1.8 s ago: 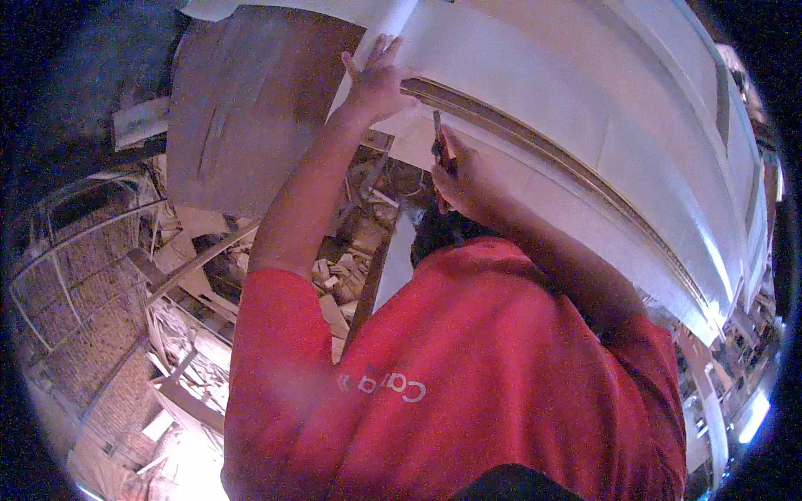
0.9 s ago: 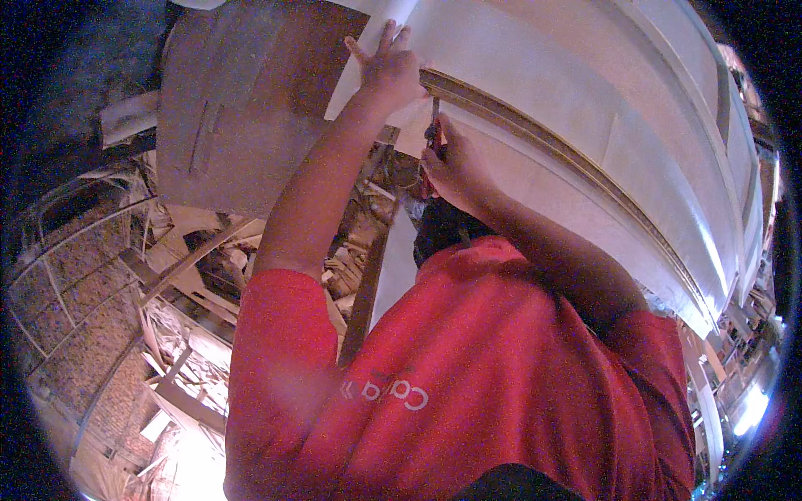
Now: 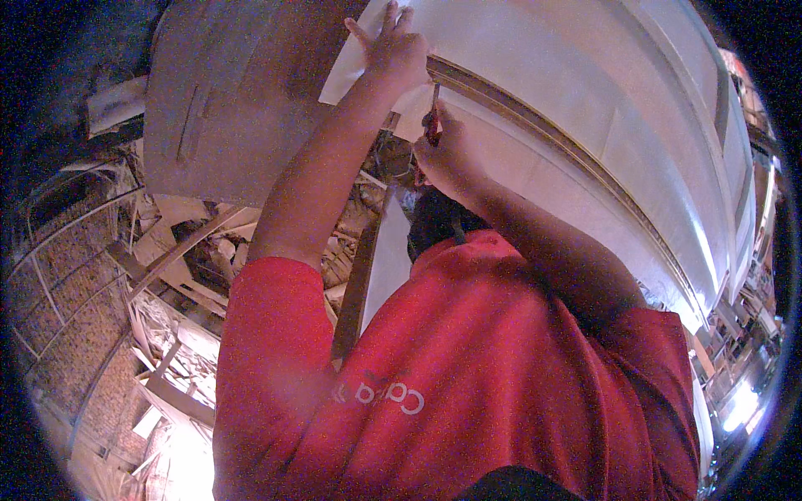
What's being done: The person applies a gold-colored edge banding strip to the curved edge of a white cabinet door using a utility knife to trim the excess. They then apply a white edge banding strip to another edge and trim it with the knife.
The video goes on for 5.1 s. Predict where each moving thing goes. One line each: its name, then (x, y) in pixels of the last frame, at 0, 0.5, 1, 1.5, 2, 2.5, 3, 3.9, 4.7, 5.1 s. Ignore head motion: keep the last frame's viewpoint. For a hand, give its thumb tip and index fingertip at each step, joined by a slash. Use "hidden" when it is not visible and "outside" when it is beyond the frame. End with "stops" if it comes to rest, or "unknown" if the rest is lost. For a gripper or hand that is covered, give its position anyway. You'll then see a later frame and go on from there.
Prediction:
red utility knife: (434, 125) (432, 130) (427, 139) (530, 83) (502, 72) (502, 66) (530, 87) (460, 89) (473, 93) (477, 91)
left hand: (421, 65)/(410, 43) (420, 60)/(409, 40) (423, 66)/(412, 35) (423, 78)/(427, 48) (419, 68)/(430, 30) (455, 73)/(410, 23) (450, 80)/(411, 10) (457, 79)/(440, 9) (451, 75)/(448, 8) (463, 82)/(452, 8)
right hand: (418, 135)/(421, 113) (416, 141)/(421, 120) (415, 151)/(419, 120) (519, 111)/(534, 99) (486, 95)/(509, 96) (482, 94)/(504, 94) (525, 116)/(524, 112) (486, 109)/(467, 85) (502, 111)/(470, 81) (508, 109)/(477, 83)

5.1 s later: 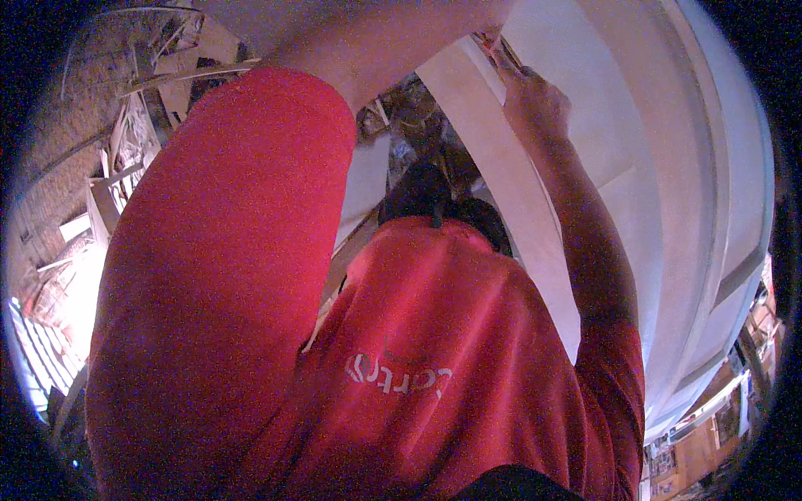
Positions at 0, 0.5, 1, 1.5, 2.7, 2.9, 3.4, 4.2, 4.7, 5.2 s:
red utility knife: (490, 48) (497, 64) (513, 98) (536, 137) (559, 192) (563, 204) (567, 219) (567, 222) (563, 215) (562, 204)
left hand: (490, 45)/outside (493, 51)/outside (487, 50)/outside (488, 46)/outside (468, 22)/outside (466, 23)/outside (465, 25)/outside (533, 65)/(538, 1) (554, 158)/(580, 97) (542, 150)/(573, 95)
right hand: (512, 83)/(492, 39) (523, 103)/(502, 64) (536, 136)/(519, 99) (555, 177)/(542, 138) (574, 229)/(563, 195) (578, 239)/(569, 209) (579, 250)/(572, 224) (577, 252)/(571, 225) (571, 244)/(566, 212) (571, 229)/(566, 202)

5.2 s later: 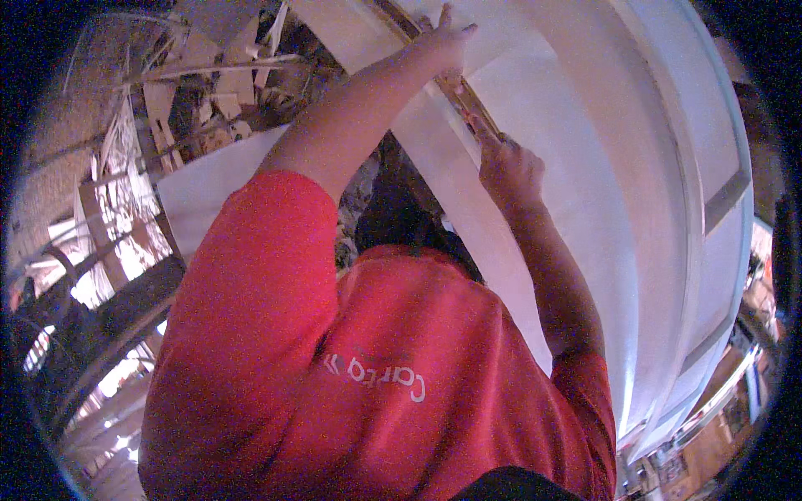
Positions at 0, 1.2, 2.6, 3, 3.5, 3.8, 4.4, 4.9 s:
red utility knife: (471, 120) (509, 180) (557, 288) (556, 289) (552, 287) (553, 286) (550, 269) (550, 269)
left hand: (450, 83)/(472, 27) (458, 84)/(478, 25) (455, 76)/(486, 23) (457, 72)/(493, 24) (553, 203)/(601, 143) (545, 224)/(582, 173) (535, 221)/(558, 155) (531, 223)/(566, 160)
right hand: (490, 148)/(475, 117) (530, 215)/(518, 180) (569, 315)/(562, 291) (566, 316)/(558, 291) (562, 317)/(555, 287) (562, 313)/(556, 285) (561, 294)/(556, 270) (563, 298)/(557, 273)

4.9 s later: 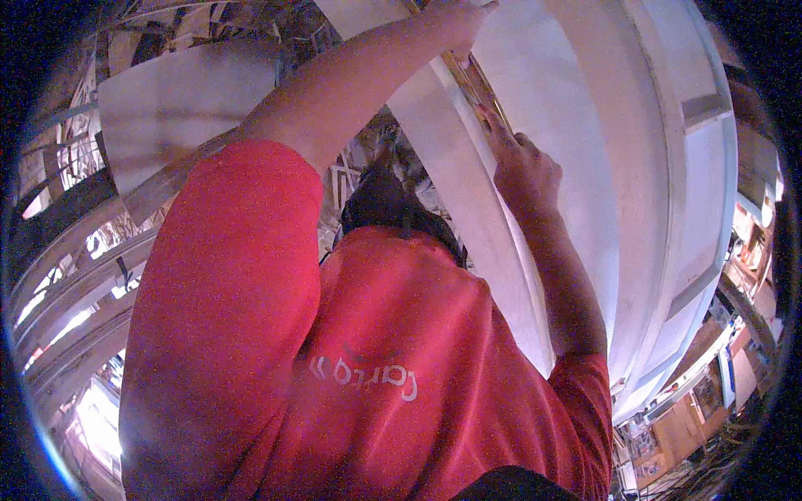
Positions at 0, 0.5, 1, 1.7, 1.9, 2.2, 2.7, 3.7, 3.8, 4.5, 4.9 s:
red utility knife: (482, 114) (496, 147) (512, 186) (530, 235) (535, 249) (532, 252) (530, 252) (531, 235) stops
left hand: (455, 68)/(488, 7) (453, 57)/(491, 3) (453, 53)/(491, 4) (453, 58)/(492, 6) (452, 56)/(497, 15) (448, 52)/(490, 11) (452, 43)/outside (517, 186)/(536, 108) (517, 190)/(537, 112) (511, 174)/(542, 106) (514, 170)/(554, 110)
right hand: (505, 152)/(493, 120) (519, 186)/(505, 147) (532, 223)/(521, 187) (544, 269)/(536, 240) (546, 279)/(540, 254) (543, 281)/(535, 253) (537, 279)/(532, 252) (542, 258)/(539, 232) (543, 259)/(539, 231) (537, 267)/(536, 242) (539, 260)/(537, 235)

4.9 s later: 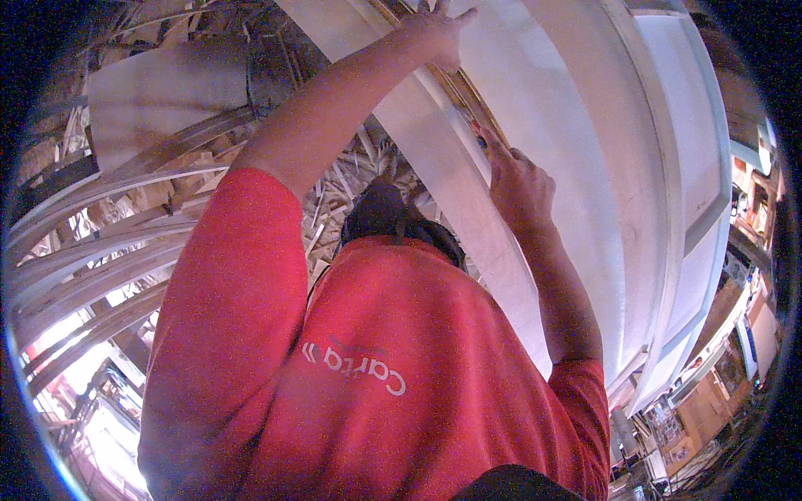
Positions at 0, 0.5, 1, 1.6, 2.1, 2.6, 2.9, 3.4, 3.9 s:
red utility knife: (477, 132) (477, 131) (495, 158) (519, 205) (532, 238) (532, 249) (534, 251) (532, 243) (529, 239)
left hand: (445, 67)/(471, 4) (446, 76)/(457, 11) (450, 78)/(469, 9) (442, 68)/(468, 8) (440, 68)/(466, 9) (437, 64)/(458, 8) (436, 64)/(456, 4) (528, 180)/(558, 123) (509, 173)/(545, 120)
right hand: (498, 160)/(487, 130) (501, 166)/(485, 131) (517, 194)/(501, 155) (540, 238)/(526, 202) (550, 267)/(538, 239) (549, 276)/(541, 251) (546, 280)/(539, 254) (547, 271)/(539, 247) (542, 264)/(535, 239)

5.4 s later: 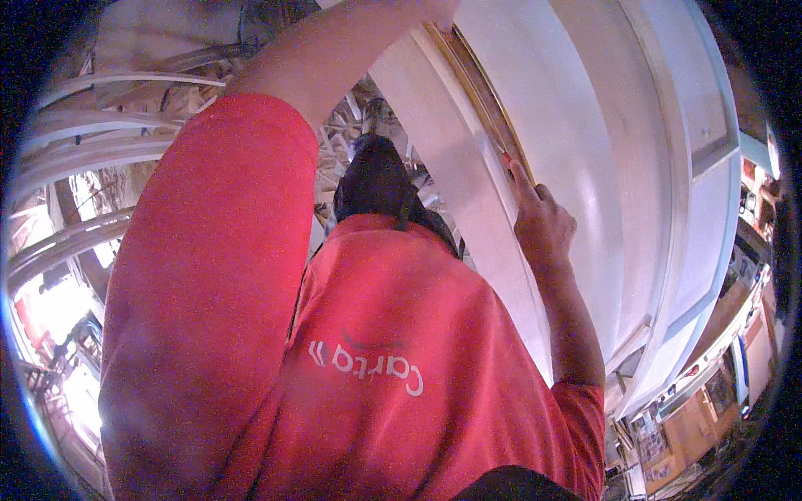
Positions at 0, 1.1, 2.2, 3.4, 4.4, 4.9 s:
red utility knife: (509, 163) (534, 219) (523, 195) (542, 244) (551, 295) (555, 313)
left hand: (441, 25)/outside (449, 30)/outside (498, 147)/(536, 86) (507, 126)/(540, 83) (492, 111)/(536, 64) (491, 110)/(536, 64)
right hand: (530, 201)/(518, 165) (545, 246)/(539, 217) (535, 224)/(531, 195) (553, 272)/(549, 246) (562, 320)/(559, 295) (563, 338)/(560, 315)

